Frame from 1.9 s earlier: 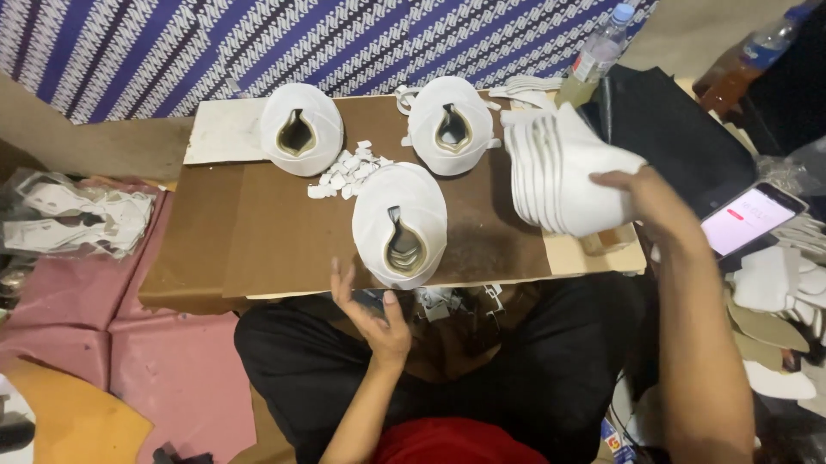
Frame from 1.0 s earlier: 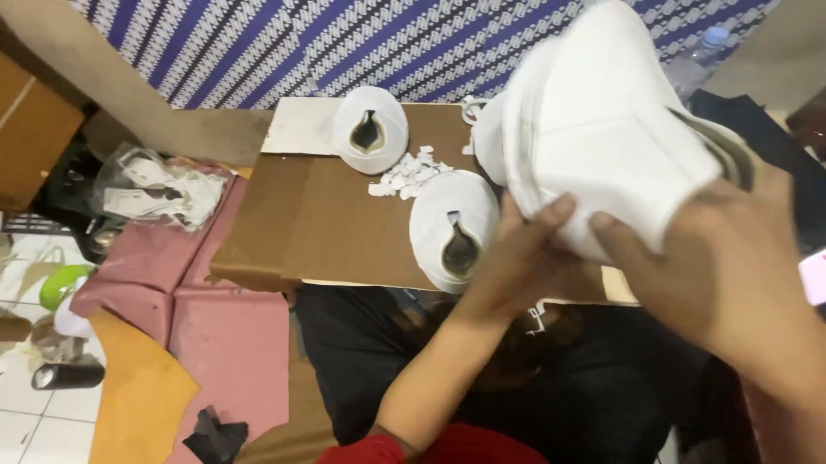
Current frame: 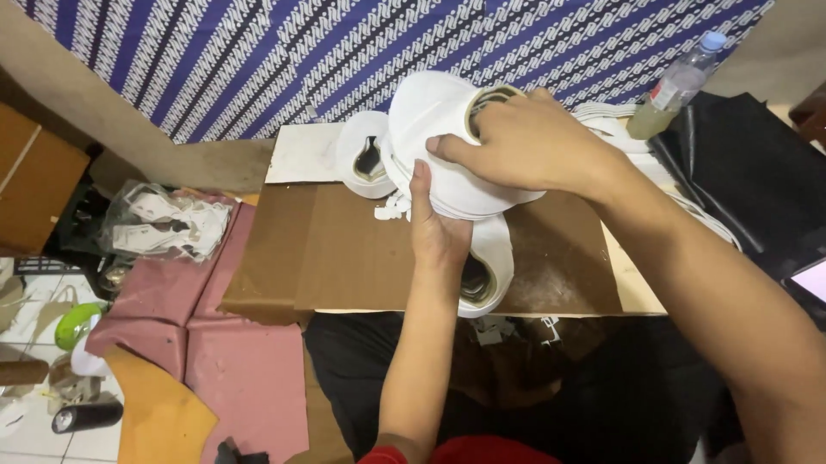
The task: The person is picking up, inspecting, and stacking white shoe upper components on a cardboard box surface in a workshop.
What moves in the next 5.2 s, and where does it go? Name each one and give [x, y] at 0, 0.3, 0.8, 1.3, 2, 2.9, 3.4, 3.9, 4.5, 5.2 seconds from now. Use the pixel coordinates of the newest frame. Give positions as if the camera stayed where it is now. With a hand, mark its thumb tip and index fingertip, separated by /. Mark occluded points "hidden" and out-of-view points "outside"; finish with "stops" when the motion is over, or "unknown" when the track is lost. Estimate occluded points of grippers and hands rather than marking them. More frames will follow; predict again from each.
short stack of white shoe uppers: [458, 142] [436, 136] [393, 131] [397, 135] [442, 141] [503, 148] [713, 137] [770, 120] [755, 131] [757, 128]
left hand: [419, 165]/[431, 136] [405, 166]/[417, 138] [327, 150]/[367, 112] [318, 149]/[364, 118] [386, 156]/[428, 139] [518, 205]/[479, 155] [736, 144]/[748, 126] [637, 259]/[640, 263] [582, 298]/[587, 296] [613, 309]/[617, 306]
right hand: [433, 142]/[509, 172] [417, 148]/[491, 172] [432, 79]/[426, 44] [476, 94]/[472, 124] [506, 101]/[489, 107] [555, 222]/[608, 214] [762, 174]/[805, 173] [737, 153]/[763, 142] [730, 105]/[775, 104] [777, 126]/[766, 123]

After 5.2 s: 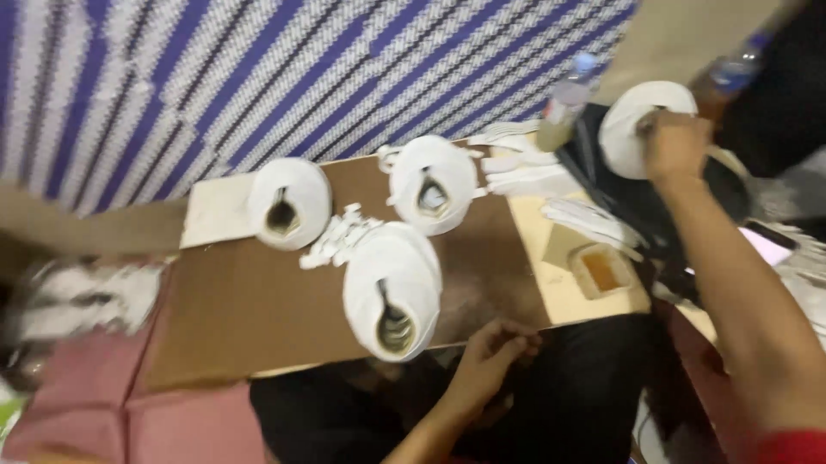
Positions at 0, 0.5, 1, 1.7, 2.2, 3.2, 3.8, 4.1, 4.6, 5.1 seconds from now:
tall stack of white shoe uppers: [392, 291] [392, 291] [392, 291] [392, 291] [392, 291] [390, 288] [594, 192] outside outside [756, 141]
left hand: [525, 340]/[528, 336] [390, 337]/[391, 324] [360, 337]/[360, 328] [331, 339]/[331, 330] [347, 350]/[356, 338] [356, 327]/[370, 311] [445, 306]/[478, 275] [505, 302]/[537, 298] [493, 305]/[507, 304] [492, 303]/[505, 306]
right hand: [653, 133]/[645, 130] [461, 230]/[460, 217] [421, 236]/[415, 209] [291, 254]/[289, 224] [280, 271]/[302, 253] [377, 357]/[369, 320] [600, 293]/[636, 303] outside outside [730, 156]/[762, 158]

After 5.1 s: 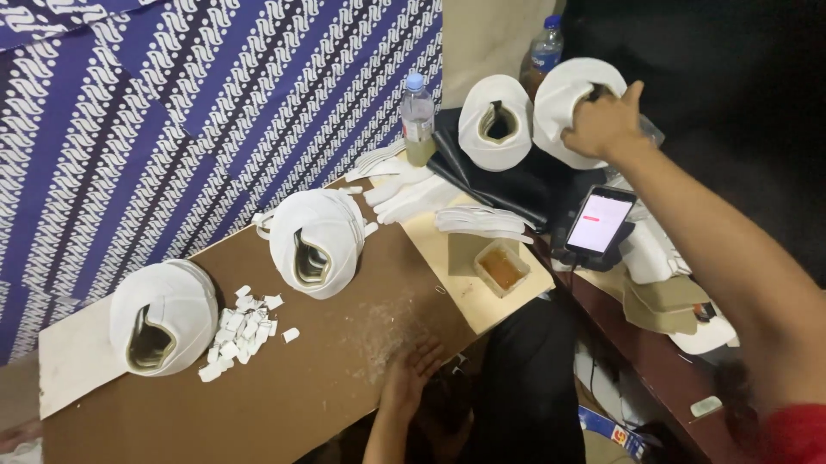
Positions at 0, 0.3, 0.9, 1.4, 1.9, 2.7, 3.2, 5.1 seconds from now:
tall stack of white shoe uppers: [580, 112] [582, 127] [571, 115] [579, 104] [563, 96] [551, 94] [526, 148] [526, 148]
tall stack of white shoe uppers: [316, 242] [316, 242] [316, 242] [316, 242] [316, 242] [316, 242] [316, 242] [276, 244]
left hand: [413, 339]/[428, 335] [412, 341]/[429, 338] [410, 351]/[426, 343] [414, 353]/[427, 346] [416, 352]/[428, 345] [419, 353]/[423, 345] [375, 361]/[379, 350] [281, 329]/[284, 288]
right hand: [563, 132]/[588, 126] [546, 110]/[587, 101] [550, 56]/[590, 71] [579, 86]/[610, 57] [566, 88]/[581, 32] [567, 107]/[606, 42] [486, 114]/[502, 97] [270, 259]/[281, 226]

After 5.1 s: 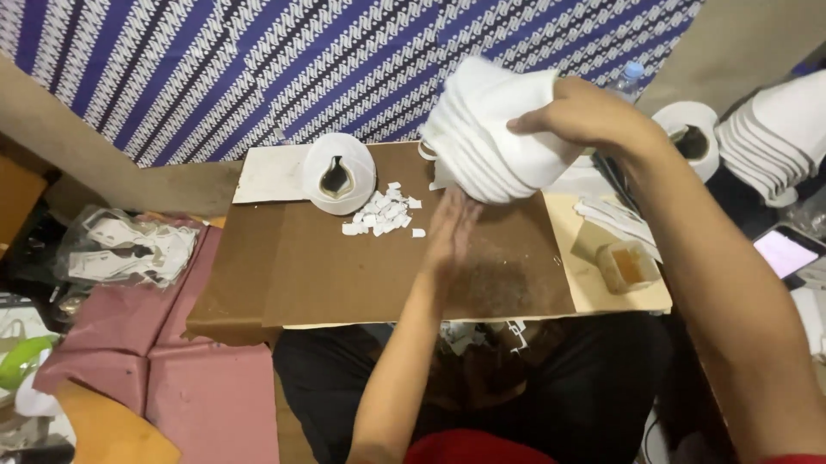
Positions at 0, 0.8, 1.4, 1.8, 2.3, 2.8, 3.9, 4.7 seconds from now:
tall stack of white shoe uppers: [497, 131] [496, 178] [469, 158] [440, 157] [395, 183] [410, 185] [482, 185] [524, 218]
narrow white strip: hidden [494, 271] [504, 260] [537, 238] [505, 203] [508, 168] stops
left hand: [457, 202]/[459, 181] [468, 181]/[477, 165] [445, 172]/[447, 157] [410, 180]/[415, 152] [362, 216]/[368, 179] [375, 210]/[384, 179] [468, 198]/[471, 188] [475, 237]/[491, 214]
right hand: [512, 127]/[518, 114] [516, 76]/[532, 94] [480, 260]/[504, 252] [526, 238]/[523, 247] [500, 210]/[501, 217] [520, 201]/[517, 201] [546, 235]/[543, 235] [562, 196]/[606, 128]

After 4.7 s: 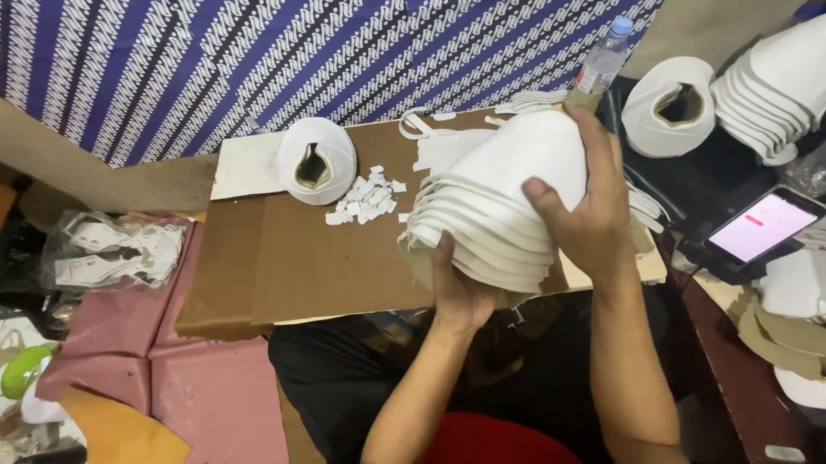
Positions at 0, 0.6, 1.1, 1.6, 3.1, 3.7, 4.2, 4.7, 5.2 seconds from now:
tall stack of white shoe uppers: [497, 202] [491, 213] [492, 215] [495, 224] [493, 229] [491, 226] [492, 214] [507, 219] [505, 220]
left hand: [446, 226]/[465, 198] [431, 233]/[467, 188] [445, 247]/[467, 195] [445, 246]/[481, 204] [462, 261]/[482, 221] [452, 260]/[477, 218] [473, 257]/[460, 211] [477, 261]/[471, 213] [456, 270]/[472, 232]
right hand: [528, 181]/[574, 101] [530, 161]/[563, 93] [524, 158]/[562, 94] [526, 171]/[560, 98] [532, 173]/[552, 104] [534, 169]/[555, 99] [565, 167]/[556, 106] [572, 162]/[583, 142] [578, 152]/[581, 136]

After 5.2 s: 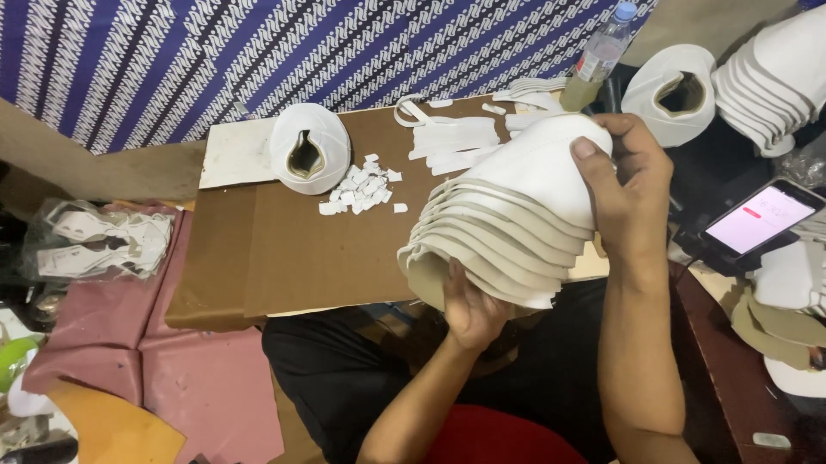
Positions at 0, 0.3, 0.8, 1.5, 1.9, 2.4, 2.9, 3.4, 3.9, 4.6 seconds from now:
tall stack of white shoe uppers: [506, 213] [502, 213] [498, 213] [494, 217] [500, 216] [499, 219] [514, 210] [521, 209] [570, 190] [714, 19]
left hand: [455, 263]/[471, 224] [457, 265]/[476, 220] [455, 263]/[477, 222] [459, 263]/[479, 215] [467, 263]/[476, 219] [436, 225]/[463, 195] [455, 229]/[471, 192] [472, 220]/[493, 186] [518, 208]/[536, 175] [535, 260]/[519, 267]
right hand: [584, 143]/[587, 127] [582, 135]/[581, 110] [579, 136]/[574, 111] [564, 128]/[559, 114] [563, 121]/[563, 115] [532, 191]/[601, 109] [542, 313]/[608, 164] [517, 324]/[600, 207] [545, 264]/[645, 206] [739, 41]/outside

